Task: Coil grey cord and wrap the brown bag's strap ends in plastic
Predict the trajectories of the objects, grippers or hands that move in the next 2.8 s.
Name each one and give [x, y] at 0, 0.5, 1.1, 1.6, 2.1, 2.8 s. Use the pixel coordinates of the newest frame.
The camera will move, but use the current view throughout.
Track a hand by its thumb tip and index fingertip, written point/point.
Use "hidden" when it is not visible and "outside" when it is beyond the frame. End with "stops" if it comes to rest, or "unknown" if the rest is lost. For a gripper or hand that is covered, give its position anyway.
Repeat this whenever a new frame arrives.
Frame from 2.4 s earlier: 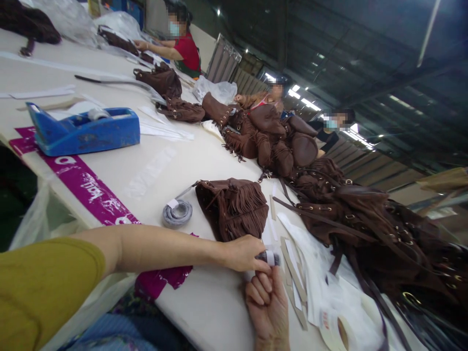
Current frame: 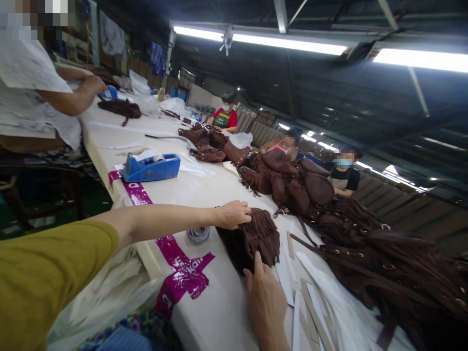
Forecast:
brown fringed bag: [252, 239] [245, 226] [245, 223] [245, 229] [245, 231] [241, 227]
left hand: [243, 227]/[245, 225] [231, 218]/[242, 219] [226, 230]/[233, 230] [239, 226]/[236, 225] [248, 208]/[249, 208] [228, 238]/[230, 253]
right hand: [251, 266]/[254, 249] [236, 216]/[234, 206] [240, 238]/[241, 234] [242, 238]/[243, 238] [241, 241]/[241, 239] [237, 246]/[233, 242]

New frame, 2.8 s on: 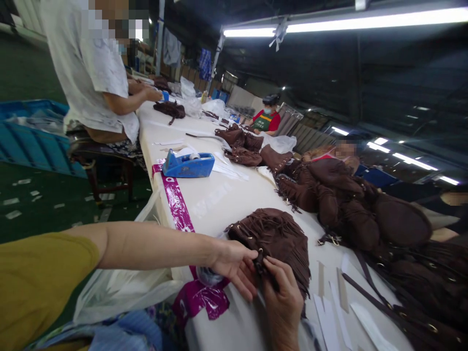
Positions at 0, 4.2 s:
brown fringed bag: [272, 244] [274, 232]
left hand: [257, 256]/[258, 276] [270, 233]/[264, 235]
right hand: [267, 269]/[262, 263] [272, 291]/[275, 292]

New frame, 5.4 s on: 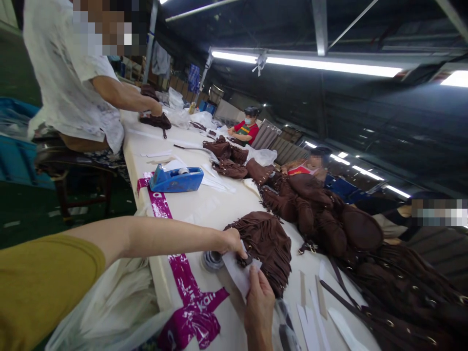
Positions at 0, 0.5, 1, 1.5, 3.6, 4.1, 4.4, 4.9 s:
translucent plastic wrap piece: [241, 273] [238, 271] [250, 276] [243, 278] hidden [242, 270] [257, 280] [250, 280]
left hand: [247, 261]/[242, 250] [245, 268]/[244, 260] [254, 269]/[250, 268] [259, 263]/[249, 267] unknown
right hand: [254, 268]/[248, 262] [248, 268]/[248, 274] [257, 271]/[258, 274] [250, 273]/[251, 275] unknown

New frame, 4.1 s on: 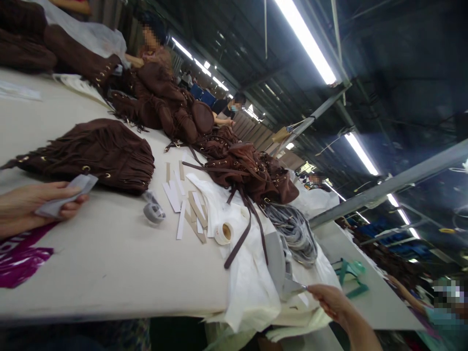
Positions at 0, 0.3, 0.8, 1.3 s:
translucent plastic wrap piece: [67, 196] [83, 192] [71, 197] [79, 195]
left hand: [74, 192]/[80, 193] [84, 199]/[78, 195] [82, 208]/[77, 201] [74, 195]/[75, 198]

